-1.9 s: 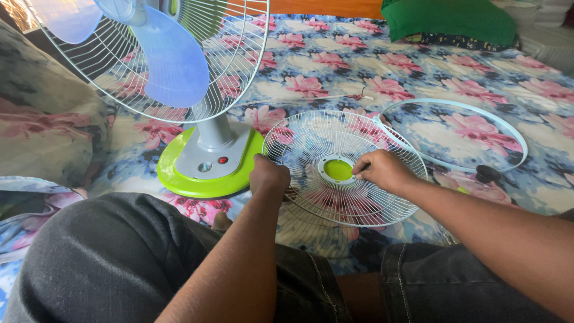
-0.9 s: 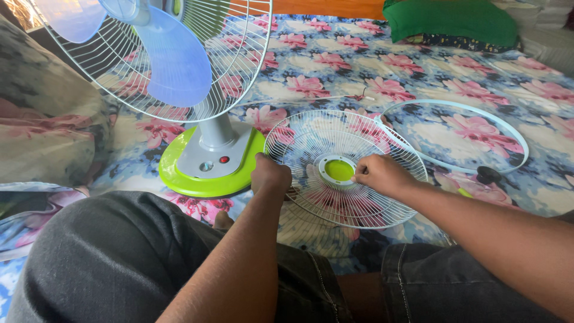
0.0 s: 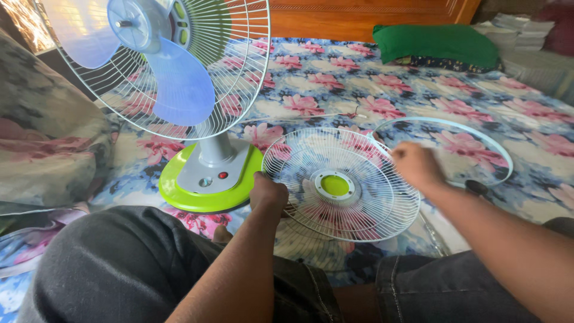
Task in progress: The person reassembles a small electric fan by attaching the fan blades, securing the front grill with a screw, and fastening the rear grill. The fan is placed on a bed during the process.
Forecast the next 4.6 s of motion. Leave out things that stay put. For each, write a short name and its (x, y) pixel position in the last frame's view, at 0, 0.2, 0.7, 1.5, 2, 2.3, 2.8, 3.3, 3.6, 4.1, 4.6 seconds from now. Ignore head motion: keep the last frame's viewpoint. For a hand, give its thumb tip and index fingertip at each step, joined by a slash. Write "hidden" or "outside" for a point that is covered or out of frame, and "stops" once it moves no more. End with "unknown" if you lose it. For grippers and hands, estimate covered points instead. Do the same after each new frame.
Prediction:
screwdriver with clear handle: (433, 235) (433, 235) (416, 178) (349, 182) (347, 181) (341, 183) (337, 175) (343, 181) (353, 175) (350, 180) (355, 176)
left hand: (277, 187)/(264, 181) (276, 186)/(264, 178) (282, 181)/(260, 172) (351, 204)/(345, 202) (348, 208)/(345, 207) (348, 209)/(344, 208) (347, 211)/(344, 208) (348, 213)/(345, 207) (349, 214)/(346, 209) (349, 211)/(347, 208) (350, 217)/(347, 212)
right hand: (396, 155)/(395, 154) (434, 203)/(439, 206) (416, 157)/(411, 153) (377, 182)/(373, 175) (365, 177)/(368, 171) (354, 175)/(365, 174) (351, 172)/(362, 170) (361, 183)/(367, 177) (362, 175)/(373, 176) (361, 182)/(371, 178) (364, 173)/(366, 176)

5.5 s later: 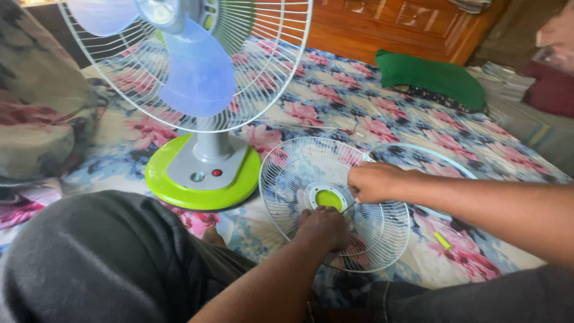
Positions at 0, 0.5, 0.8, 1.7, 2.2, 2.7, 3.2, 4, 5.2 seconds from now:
white wire front grill with green hub: (331, 202) (329, 204) (329, 212) (333, 217) (330, 218) (330, 220) (330, 219) stops
screwdriver with clear handle: (356, 201) (366, 195) (441, 197) (382, 184) (338, 195) (335, 194) (331, 196) (355, 195) (338, 185)
left hand: (342, 236)/(338, 228) (356, 239)/(338, 227) (342, 229)/(340, 224) (343, 229)/(328, 219) (339, 233)/(325, 216) (338, 234)/(326, 222) (338, 234)/(327, 223) (339, 224)/(326, 205) (336, 226)/(328, 210)
right hand: (360, 198)/(360, 196) (365, 190)/(371, 194) (417, 190)/(427, 196) (380, 179)/(376, 179) (328, 202)/(327, 202) (327, 200)/(329, 203) (326, 203)/(331, 203) (362, 196)/(355, 190) (341, 184)/(339, 177)

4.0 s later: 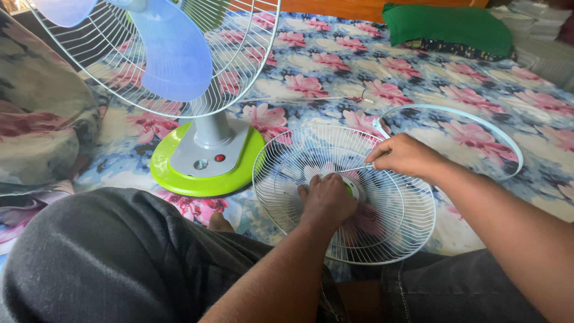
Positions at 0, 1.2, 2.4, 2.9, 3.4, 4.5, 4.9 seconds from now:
screwdriver with clear handle: (367, 167) (349, 159) (352, 153) (351, 151) (353, 151) (346, 159) (353, 162)
right hand: (375, 167)/(367, 162) (351, 158)/(349, 150) (350, 151)/(357, 146) (344, 148)/(352, 129) (345, 146)/(359, 144) (350, 165)/(352, 156) (351, 164)/(359, 167)

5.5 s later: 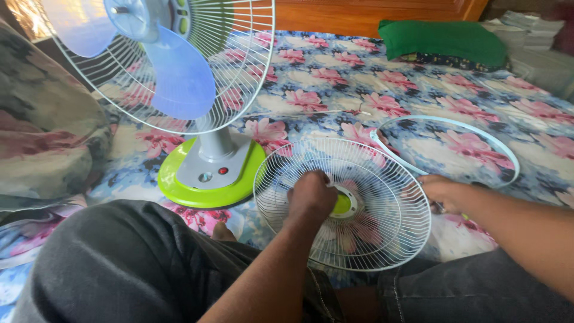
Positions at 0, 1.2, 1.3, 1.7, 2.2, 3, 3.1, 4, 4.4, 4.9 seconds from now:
screwdriver with clear handle: (434, 196) (327, 192) (327, 192) (327, 189) (332, 190) (353, 191) (351, 193) (347, 193) (333, 184) (330, 184)
left hand: (331, 187)/(327, 181) (269, 176)/(263, 183) (270, 177)/(264, 184) (260, 161)/(267, 175) (263, 174)/(281, 178) (316, 204)/(319, 201) stops
right hand: (405, 193)/(410, 193) (324, 206)/(323, 200) (325, 205)/(325, 201) (325, 202)/(326, 197) (332, 204)/(329, 199) (363, 191)/(357, 185) (360, 193)/(354, 188) (356, 192)/(350, 188) (332, 178)/(339, 172) (327, 183)/(331, 169)

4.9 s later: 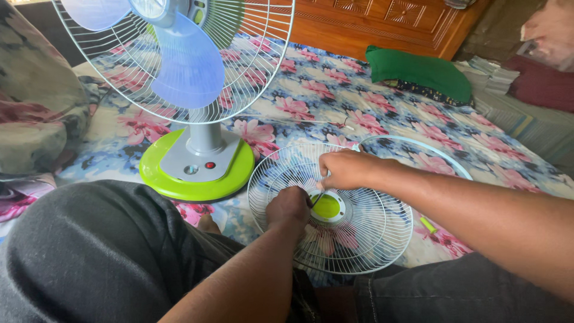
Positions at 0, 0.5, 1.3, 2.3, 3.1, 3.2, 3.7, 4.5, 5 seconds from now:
screwdriver with clear handle: (323, 188) (321, 186) (324, 187) (318, 193) (324, 190) (322, 191) (332, 196) (420, 203) (397, 211)
left hand: (306, 207)/(311, 207) (305, 207)/(310, 206) (308, 205)/(308, 205) (267, 181)/(245, 182) (267, 179)/(258, 185) (267, 179)/(259, 185) (266, 179)/(258, 181) (231, 149)/(208, 153) (223, 143)/(194, 139)
right hand: (320, 187)/(326, 174) (322, 187)/(322, 176) (323, 179)/(333, 174) (324, 194)/(322, 185) (320, 183)/(328, 183) (324, 191)/(331, 187) (332, 193)/(340, 197) (403, 195)/(401, 203) (399, 171)/(393, 177)

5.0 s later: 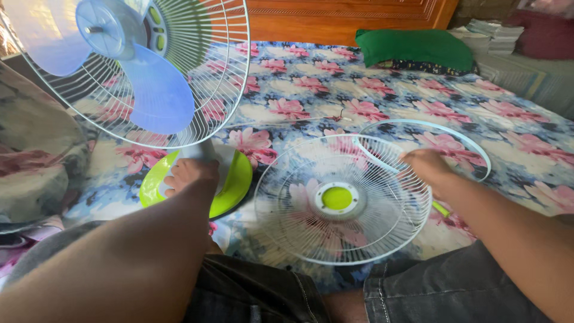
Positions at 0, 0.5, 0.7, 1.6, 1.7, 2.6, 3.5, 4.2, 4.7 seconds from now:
white wire front grill with green hub: (339, 198) (387, 125) (397, 109) (333, 165) (316, 170) stops
screwdriver with clear handle: (403, 202) (378, 216) stops
table fan with blue blades and green base: (181, 121) (190, 123) (205, 121) (204, 102) (199, 102) (189, 102) (199, 106) (202, 110) (192, 107)
light blue plastic rim ring: (422, 153) (422, 153) (422, 153) (422, 153) (422, 153) (422, 153) (422, 153) (438, 149) (482, 134)
left hand: (216, 162)/(187, 163) (222, 152)/(198, 140) (233, 149)/(212, 141) (39, 60)/(81, 64) (29, 47)/(66, 57) (85, 56)/(93, 57) (87, 99)/(111, 118) (103, 117)/(136, 137) (96, 114)/(122, 133)
right hand: (401, 158)/(396, 164) (483, 126)/(485, 130) (488, 127)/(493, 133) (410, 167)/(414, 170) (403, 139)/(415, 145) (283, 39)/(290, 21) (392, 139)/(398, 142) (411, 177)/(426, 171) (495, 87)/(508, 87)

